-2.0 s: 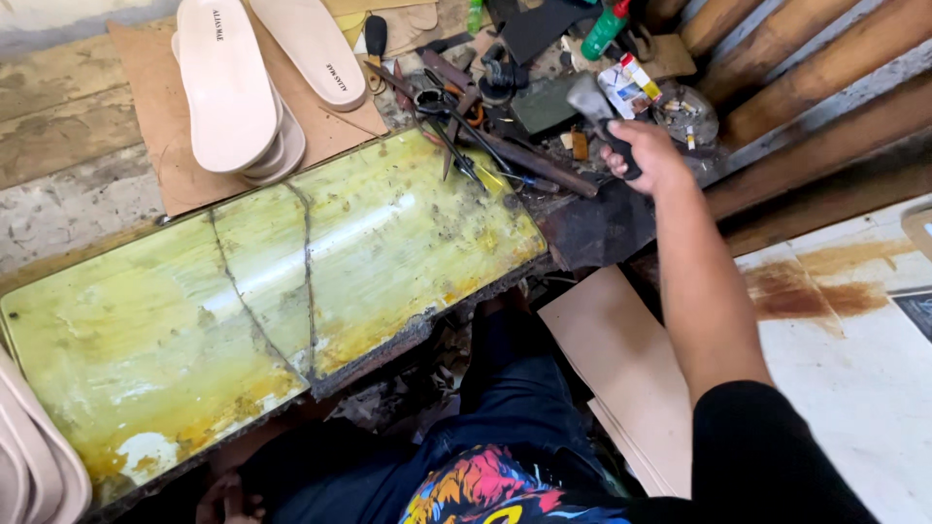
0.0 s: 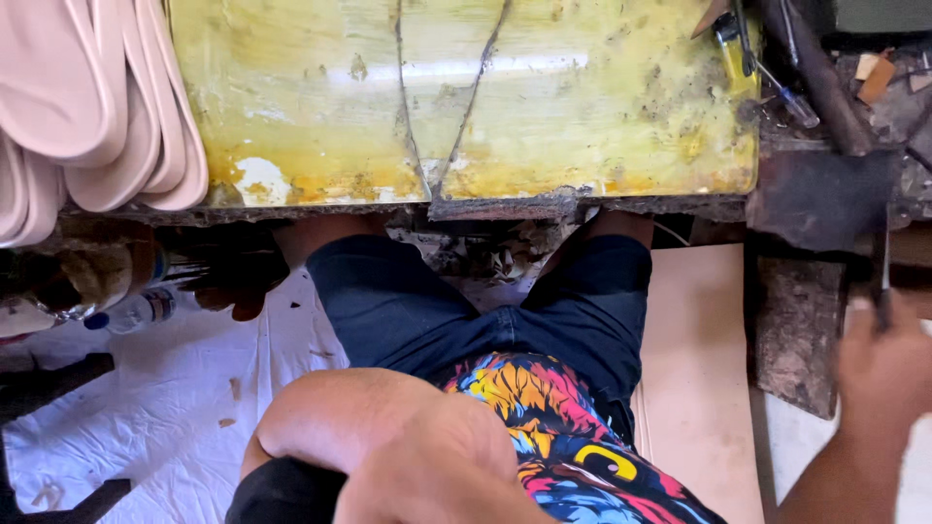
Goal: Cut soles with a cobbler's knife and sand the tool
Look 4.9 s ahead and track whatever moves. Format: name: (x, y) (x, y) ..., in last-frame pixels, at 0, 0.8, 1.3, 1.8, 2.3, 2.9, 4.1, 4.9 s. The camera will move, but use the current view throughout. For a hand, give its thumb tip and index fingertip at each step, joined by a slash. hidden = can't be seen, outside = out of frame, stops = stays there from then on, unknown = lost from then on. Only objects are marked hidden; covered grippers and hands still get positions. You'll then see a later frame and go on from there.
cobbler's knife with black handle: (883, 277) outside (795, 346) (700, 261) (528, 105) (755, 121) (831, 210) outside
beige sole with black perforated underside: (44, 58) (44, 58) (44, 58) (44, 58) (44, 58) (44, 58) (482, 119) (459, 146)
right hand: (882, 306)/(885, 317) (927, 309)/(913, 301) (784, 359)/(781, 348) unknown

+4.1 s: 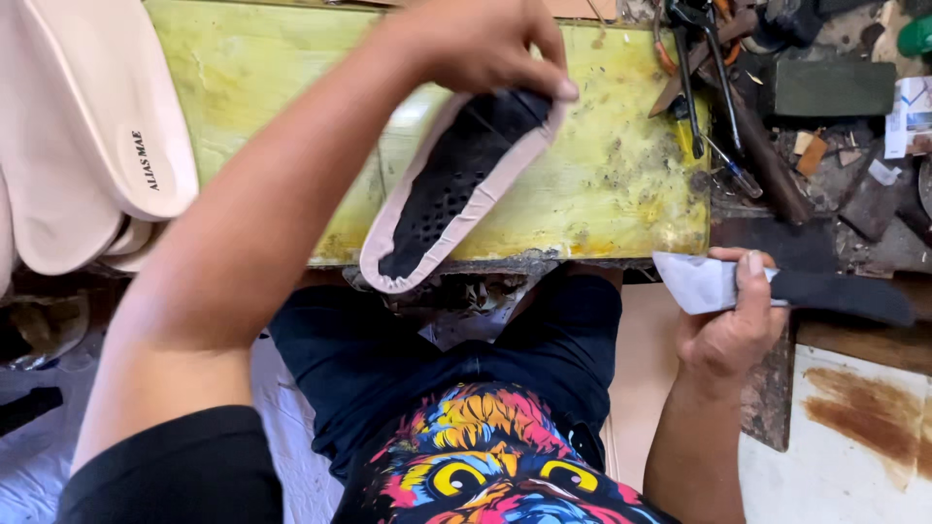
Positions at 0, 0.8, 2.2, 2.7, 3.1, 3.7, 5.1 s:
cobbler's knife with black handle: (779, 287) (888, 308) (603, 136) (649, 166) (661, 209) (657, 258) (648, 203)
beige sole with black perforated underside: (463, 178) (438, 204) (455, 183) (450, 176) (448, 168) (442, 153) (395, 166)
left hand: (580, 122)/(574, 100) (400, 242)/(458, 189) (441, 233)/(471, 126) (441, 227)/(475, 122) (446, 224)/(474, 114) (447, 231)/(477, 104) (446, 222)/(419, 113)
right hand: (753, 262)/(736, 264) (861, 274)/(856, 282) (524, 179)/(527, 185) (548, 182)/(552, 193) (564, 199)/(566, 208) (566, 230)/(569, 236) (564, 179)/(565, 189)

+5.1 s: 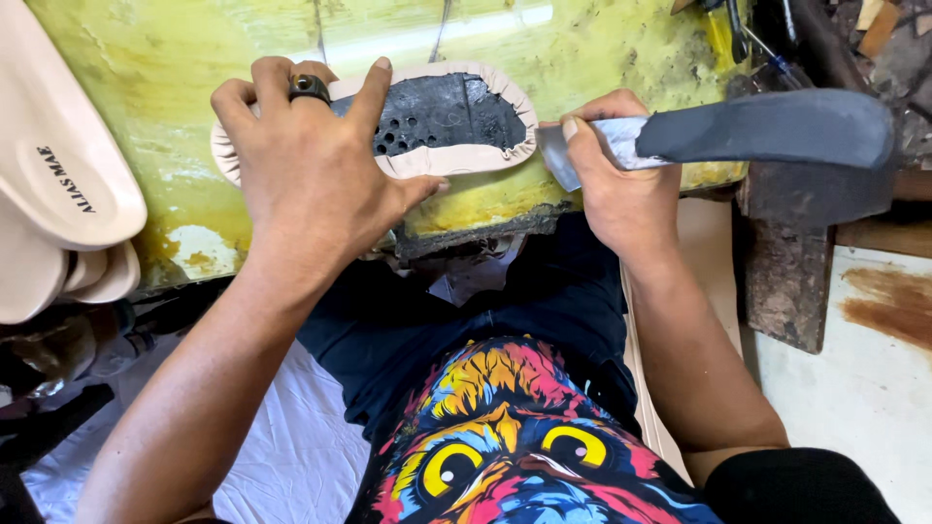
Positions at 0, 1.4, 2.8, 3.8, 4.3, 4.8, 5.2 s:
cobbler's knife with black handle: (684, 135) (694, 76) (651, 47) (906, 221) (694, 46) (696, 25) (665, 19)
beige sole with black perforated underside: (373, 124) (476, 264) (507, 228) (452, 100) (472, 45) (479, 52) (479, 63)
left hand: (442, 191)/(385, 61) (478, 260)/(431, 213) (487, 236)/(439, 193) (460, 137)/(392, 66) (458, 35)/outside (465, 36)/outside (461, 37)/(446, 43)
right hand: (575, 117)/(578, 130) (573, 119)/(574, 130) (541, 102)/(542, 111) (771, 176)/(775, 148) (557, 76)/(558, 78) (553, 45)/(557, 45) (544, 51)/(544, 55)

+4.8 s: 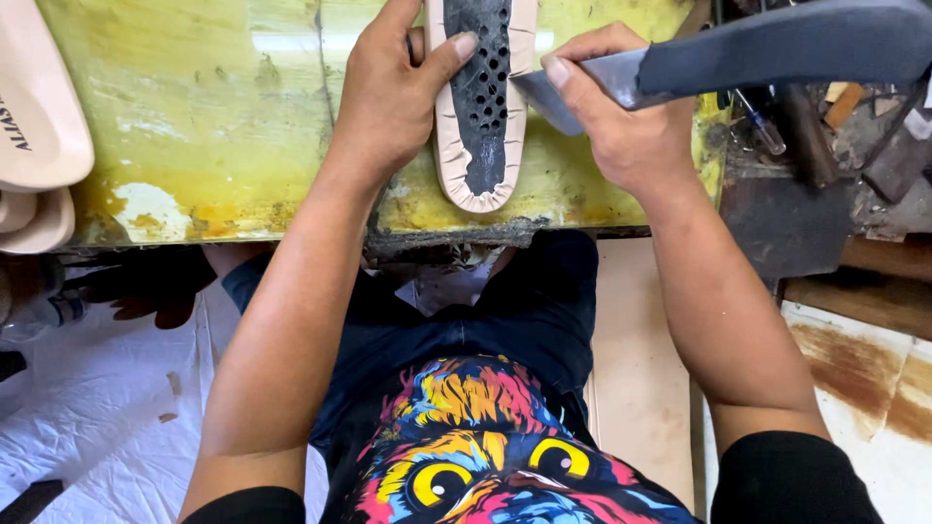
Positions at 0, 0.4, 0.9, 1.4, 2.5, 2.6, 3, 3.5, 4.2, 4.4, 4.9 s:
cobbler's knife with black handle: (692, 67) (663, 56) (678, 89) (680, 122) (662, 224) (662, 227) (647, 268) (662, 81) (658, 102) (667, 122) (675, 173)
beige sole with black perforated underside: (481, 58) (478, 69) (475, 63) (476, 64) (475, 81) (475, 80) (469, 78) (356, 122) (361, 138) (360, 139) (354, 149)
left hand: (469, 39)/outside (465, 40)/(449, 43) (463, 42)/(464, 17) (461, 45)/(457, 37) (457, 47)/(454, 23) (456, 49)/(451, 9) (449, 49)/outside (356, 191)/(371, 193) (402, 215)/(405, 104) (398, 216)/(404, 104) (406, 228)/(401, 116)
right hand: (555, 63)/(558, 64) (544, 68)/(544, 72) (548, 91)/(542, 91) (558, 112)/(557, 112) (554, 177)/(557, 174) (553, 182)/(559, 180) (553, 206)/(553, 205) (537, 121)/(534, 123) (542, 141)/(531, 135) (548, 148)/(535, 140) (549, 167)/(550, 162)

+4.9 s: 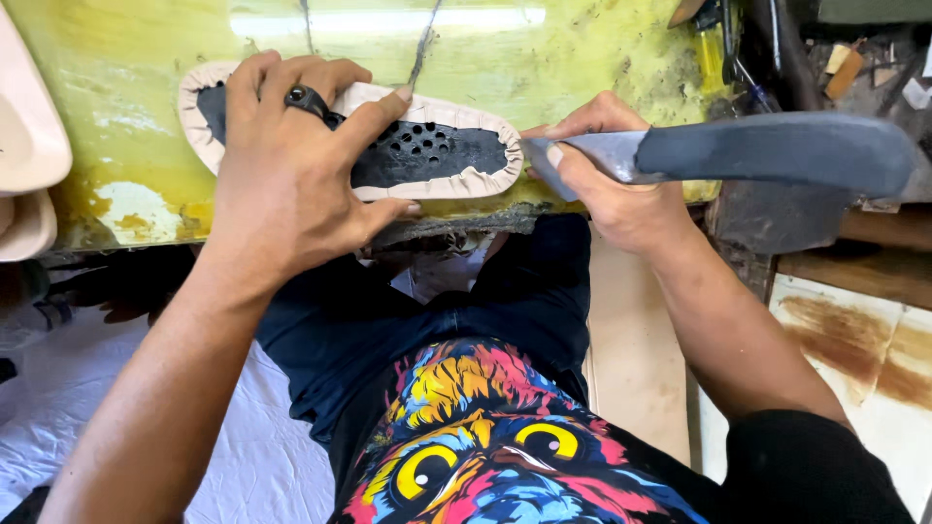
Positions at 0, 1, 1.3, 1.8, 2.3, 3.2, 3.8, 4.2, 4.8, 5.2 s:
cobbler's knife with black handle: (687, 153) (686, 159) (892, 210) (631, 176) outside outside outside (793, 300) (698, 301) (682, 322)
beige sole with black perforated underside: (349, 137) (366, 209) (385, 131) (390, 138) stops
left hand: (409, 219)/(401, 101) (441, 255)/(390, 170) (475, 180)/(399, 76) (632, 262)/(647, 236) (566, 361)/(583, 288) (267, 300)/(256, 285) (260, 275)/(273, 293) (284, 253)/(274, 239) (280, 263)/(278, 268) (474, 368)/(479, 299)
right hand: (556, 151)/(557, 146) (562, 175)/(566, 177) (778, 129)/(780, 117) (675, 122)/(718, 82) (919, 136)/outside outside/(918, 50) outside (799, 297)/(784, 290) (704, 293)/(675, 301) (664, 335)/(648, 315)

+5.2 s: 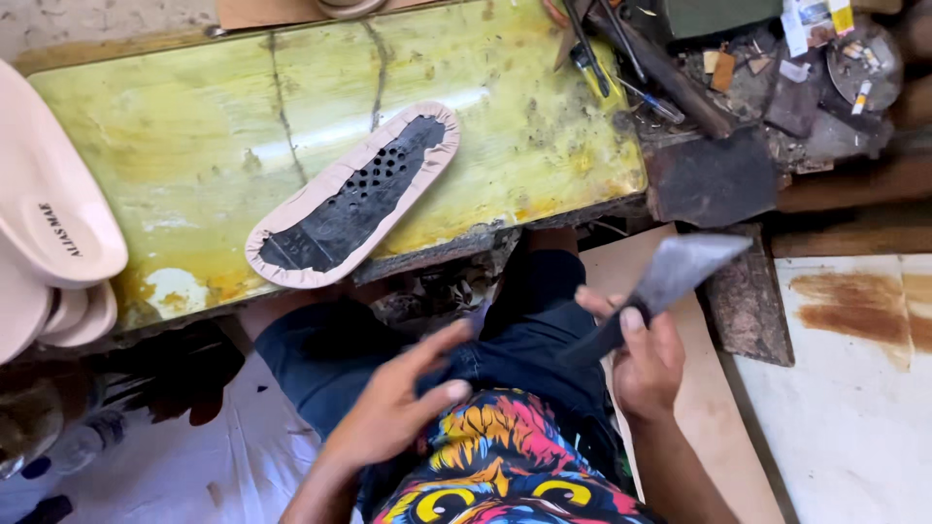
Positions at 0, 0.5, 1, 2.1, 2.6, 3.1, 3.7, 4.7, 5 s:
cobbler's knife with black handle: (642, 303) (568, 189) (824, 202) (582, 70) (568, 60) (592, 108) (595, 125) (584, 72) (586, 89)
beige sole with black perforated underside: (352, 199) (352, 199) (355, 198) (351, 198) (350, 198) (360, 217) (389, 237) (445, 213) (449, 213)
left hand: (458, 377)/(456, 319) (592, 281)/(613, 282) (422, 247)/(373, 153) (389, 227)/(403, 148) (392, 227)/(399, 150) (415, 233)/(402, 153) (445, 245)/(405, 172) (440, 188)/(408, 156) (440, 190)/(406, 159)
right hand: (629, 317)/(613, 305) (538, 197)/(607, 134) (819, 177)/(765, 198) (499, 91)/(495, 105) (488, 102)/(493, 113) (507, 123)/(508, 135) (512, 138)/(516, 143) (494, 89)/(502, 98) (493, 101)/(503, 111)

